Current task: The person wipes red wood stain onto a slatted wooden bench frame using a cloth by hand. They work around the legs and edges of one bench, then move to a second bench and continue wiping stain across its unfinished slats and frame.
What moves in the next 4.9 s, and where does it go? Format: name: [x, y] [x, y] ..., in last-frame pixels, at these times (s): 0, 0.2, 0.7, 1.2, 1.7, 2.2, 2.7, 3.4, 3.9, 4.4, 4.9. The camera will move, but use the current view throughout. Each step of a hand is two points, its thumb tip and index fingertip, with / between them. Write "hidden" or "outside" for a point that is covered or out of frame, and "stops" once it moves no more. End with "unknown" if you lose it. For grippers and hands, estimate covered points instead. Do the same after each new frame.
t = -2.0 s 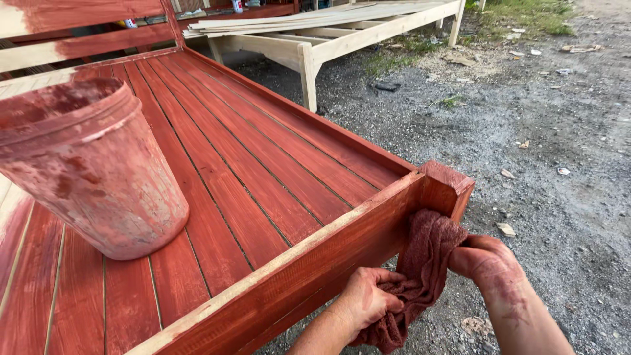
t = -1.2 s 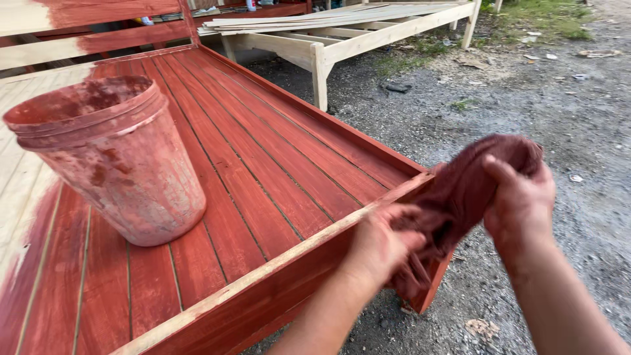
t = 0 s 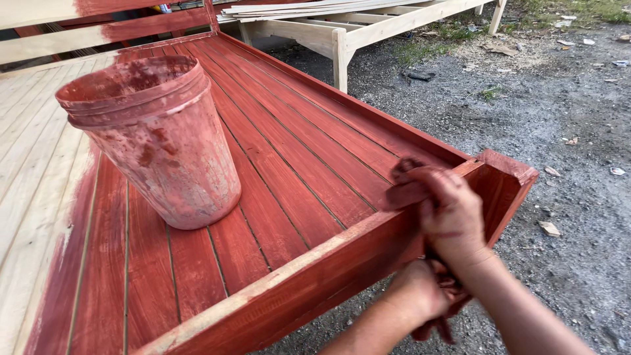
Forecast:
red-stained cloth: [418, 212] [467, 228] [470, 205] [426, 265] outside outside outside [360, 288] [463, 223] [439, 238] [430, 246]
left hand: [461, 274]/[469, 277] [482, 244]/[497, 242] [511, 273]/[485, 272] [408, 314]/[403, 295] outside outside outside [330, 333]/[320, 299] [432, 235]/[432, 219] [434, 251]/[414, 250] [391, 263]/[401, 258]
right hand: [426, 197]/[415, 172] [464, 168]/[459, 148] [481, 190]/[477, 174] [441, 238]/[438, 217] outside/[242, 329] outside/[194, 344] outside [415, 269]/[389, 253] [474, 209]/[469, 201] [447, 225]/[446, 221] [444, 234]/[444, 223]

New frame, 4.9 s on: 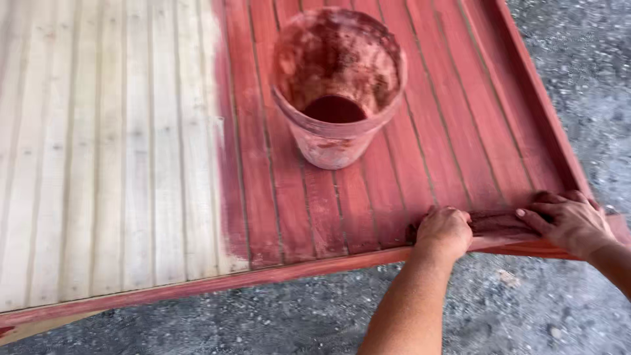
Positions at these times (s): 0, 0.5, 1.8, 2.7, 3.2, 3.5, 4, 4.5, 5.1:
red-stained cloth: [497, 223] [430, 233] [270, 255] [156, 279] [73, 293] [55, 289] [10, 296] [51, 296] [185, 274]
left hand: [458, 226]/[467, 222] [393, 233]/[403, 229] [230, 256]/[247, 251] [124, 281]/[143, 271] [53, 294]/[68, 283] [30, 290]/[51, 278] [4, 291]/[13, 279] [24, 322]/[31, 292] [154, 293]/[163, 275]
right hand: [516, 218]/[522, 203] [449, 223]/[461, 214] [287, 246]/[304, 240] [164, 270]/[185, 267] [64, 291]/[98, 283] [40, 308]/[69, 294] outside [81, 318]/[63, 305] [209, 294]/[203, 284]

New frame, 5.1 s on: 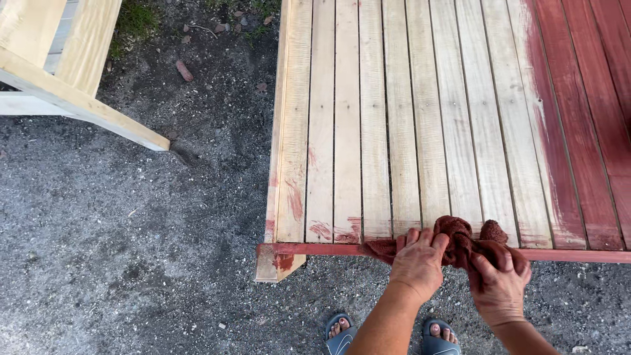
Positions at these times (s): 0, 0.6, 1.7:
red-stained cloth: [457, 244] [314, 239] [482, 245]
left hand: [438, 256]/[444, 240] [289, 254]/[296, 233] [459, 252]/[461, 238]
right hand: [470, 267]/[470, 256] [325, 269]/[320, 253] [499, 275]/[499, 249]

